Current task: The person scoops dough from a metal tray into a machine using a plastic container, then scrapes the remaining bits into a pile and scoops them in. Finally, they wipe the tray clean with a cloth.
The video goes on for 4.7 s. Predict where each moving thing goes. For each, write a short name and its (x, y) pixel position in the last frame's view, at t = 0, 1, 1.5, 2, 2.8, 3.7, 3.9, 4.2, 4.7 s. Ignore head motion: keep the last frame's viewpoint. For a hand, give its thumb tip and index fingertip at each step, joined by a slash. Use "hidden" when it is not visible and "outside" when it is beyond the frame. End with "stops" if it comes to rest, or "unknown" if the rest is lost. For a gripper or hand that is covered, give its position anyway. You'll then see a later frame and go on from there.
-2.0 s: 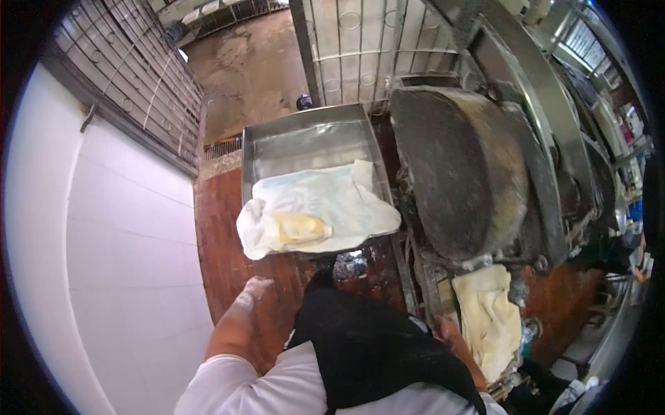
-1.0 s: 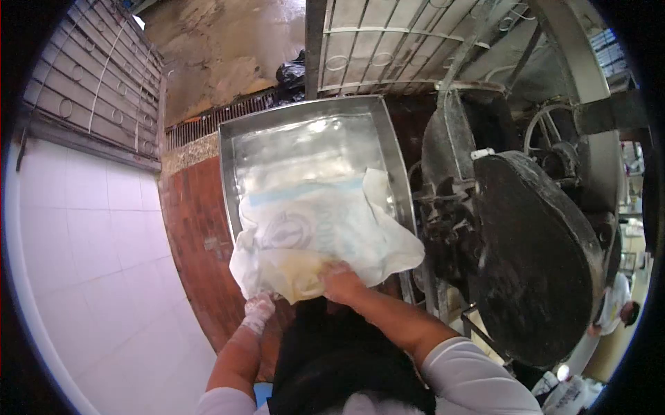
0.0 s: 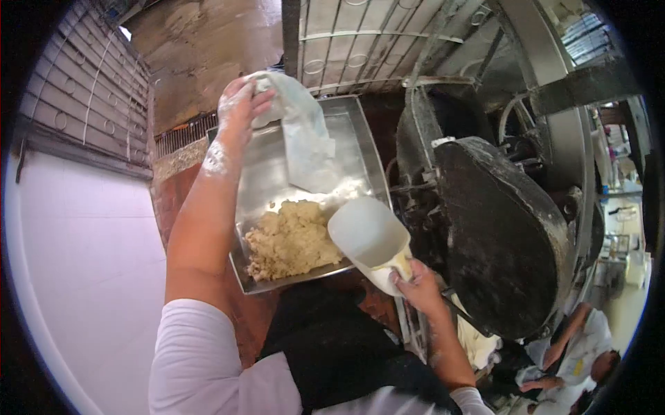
white plastic jug scoop: (372, 243) (353, 197) (337, 178) (305, 197) (312, 198) (318, 203) (318, 196) (320, 199) (330, 205)
white cloth with blue logo: (299, 130) (276, 145) stops
crumbly yellow dough: (291, 242) (291, 242) (298, 226) (275, 226) (288, 222) (293, 226) (297, 219) (298, 221) (320, 195)
left hand: (256, 81)/(257, 78) (314, 242)/(307, 205) (314, 220)/(307, 198) (302, 249)/(279, 236) (285, 202)/(275, 202) (289, 231)/(280, 216) (303, 220)/(291, 210) (304, 221)/(292, 210) (259, 179)/(271, 167)
right hand: (394, 273)/(396, 263) (346, 223)/(356, 213) (333, 205)/(343, 193) (303, 221)/(319, 214) (298, 218)/(316, 219) (305, 229)/(321, 223) (306, 218)/(323, 216) (309, 218)/(326, 218) (352, 219)/(351, 225)

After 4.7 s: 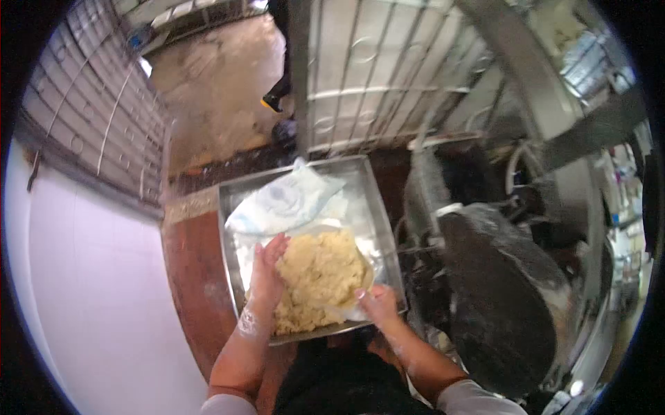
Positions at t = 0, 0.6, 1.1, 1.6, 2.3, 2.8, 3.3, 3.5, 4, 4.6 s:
white plastic jug scoop: (330, 278) (411, 340) hidden hidden (628, 156) (640, 169) (645, 222) (624, 202) (369, 277) (351, 294)
crumbly yellow dough: (320, 270) (411, 326) hidden hidden (607, 149) (311, 304) (311, 304) (311, 304) (311, 304) (305, 312)
left hand: (263, 247)/(276, 234) (399, 247)/(419, 227) (293, 154)/(330, 170) (275, 288)/(275, 296) (287, 301)/(287, 308) (286, 299)/(286, 305) (263, 315)/(261, 316) (260, 320)/(258, 325) (246, 305)/(246, 301) (272, 289)/(257, 285)
right hand: (353, 288)/(352, 293) (426, 353)/(413, 364) unknown

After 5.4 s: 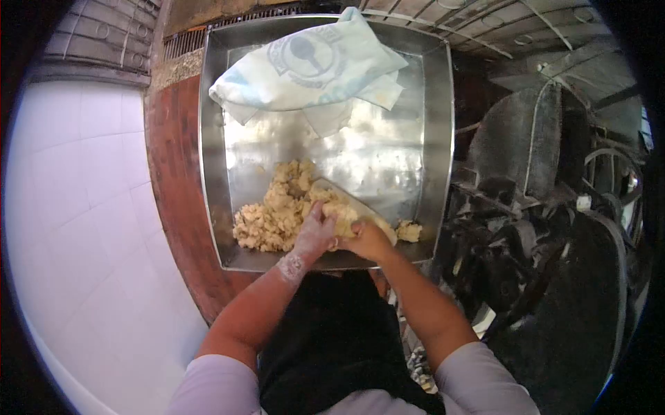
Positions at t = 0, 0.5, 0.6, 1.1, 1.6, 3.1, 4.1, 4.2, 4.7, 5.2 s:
white plastic jug scoop: (351, 216) (356, 214) (356, 214) (354, 237) (438, 393) hidden hidden hidden hidden hidden
crumbly yellow dough: (296, 211) (299, 209) (300, 208) (327, 214) (390, 285) hidden hidden hidden hidden hidden
left hand: (336, 221)/(325, 202) (336, 231)/(334, 203) (338, 227)/(336, 199) (271, 202)/(275, 194) outside/(541, 386) unknown
right hand: (338, 243)/(358, 240) (338, 244)/(354, 235) (339, 243)/(354, 234) (366, 268)/(365, 260) (448, 404)/(435, 389) unknown

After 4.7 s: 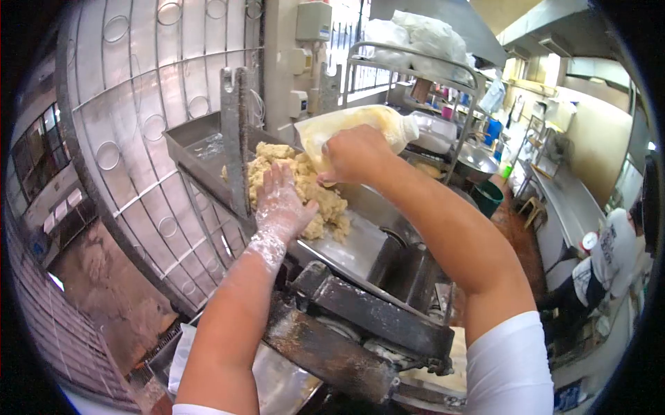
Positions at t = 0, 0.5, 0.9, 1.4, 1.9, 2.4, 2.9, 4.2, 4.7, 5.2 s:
white plastic jug scoop: (353, 140) (411, 164) (396, 184) (154, 376) (209, 377) (232, 410) (249, 405) (254, 400) (224, 398) (234, 398)
crumbly yellow dough: (299, 190) (302, 192) outside outside outside outside outside (259, 401) (226, 399) (231, 388)
left hand: (309, 201)/(281, 163) (313, 201)/(286, 168) (194, 301)/(184, 288) outside outside outside (241, 412)/(243, 410) (225, 408)/(234, 409) (223, 410)/(234, 413) (212, 401)/(217, 402)
right hand: (328, 181)/(342, 160) (378, 197)/(400, 177) (432, 162)/(433, 161) (136, 380)/(154, 354) (225, 395)/(222, 385) outside/(243, 414) (260, 412)/(260, 402) (266, 403)/(273, 397) (244, 404)/(246, 402) (267, 402)/(269, 406)

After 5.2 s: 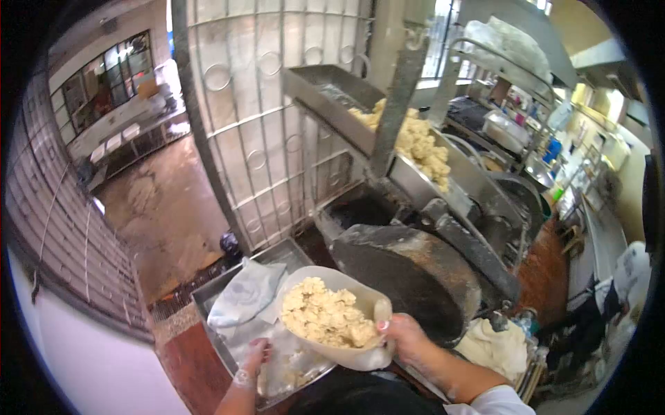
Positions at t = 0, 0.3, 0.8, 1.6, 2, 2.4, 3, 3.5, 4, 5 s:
white plastic jug scoop: (338, 320) (468, 280) (552, 210) (498, 168) (508, 181) (501, 133) (527, 142) (561, 236) (558, 246) (557, 272)
crumbly yellow dough: (326, 313) (456, 260) (535, 194) (438, 154) (439, 155) (431, 151) (434, 165) (430, 159) (428, 158) (434, 162)
left hand: (266, 337)/(268, 340) (261, 272)/(263, 271) (410, 168)/(406, 164) (435, 163)/(425, 146) (440, 148)/(422, 131) (445, 143)/(420, 116) (443, 156)/(429, 133) (469, 238)/(476, 230) (447, 189)/(448, 184) (464, 183)/(466, 177)
right hand: (377, 321)/(371, 329) (544, 260)/(507, 265) (569, 192)/(565, 208) (478, 162)/(494, 159) (508, 162)/(513, 177) (479, 147)/(492, 138) (518, 154)/(532, 154) (572, 250)/(568, 256) (569, 262)/(563, 268) (568, 284)/(560, 290)

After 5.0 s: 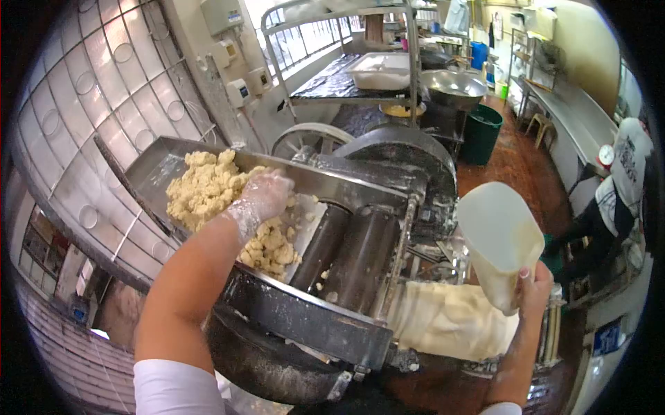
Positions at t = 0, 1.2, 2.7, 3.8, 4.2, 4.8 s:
white plastic jug scoop: (501, 245) (500, 252) (254, 181) (287, 367) (275, 368) (276, 390)
crumbly yellow dough: (229, 205) (312, 396) stops
left hand: (286, 199)/(290, 187) (324, 210)/(327, 203) (210, 407)/(215, 410) outside (279, 410)/(284, 413) (286, 402)/(290, 404)
right hand: (523, 266)/(519, 266) (521, 274)/(517, 268) (290, 116)/(322, 109) (296, 376)/(297, 372) (284, 384)/(284, 371) (281, 407)/(286, 394)

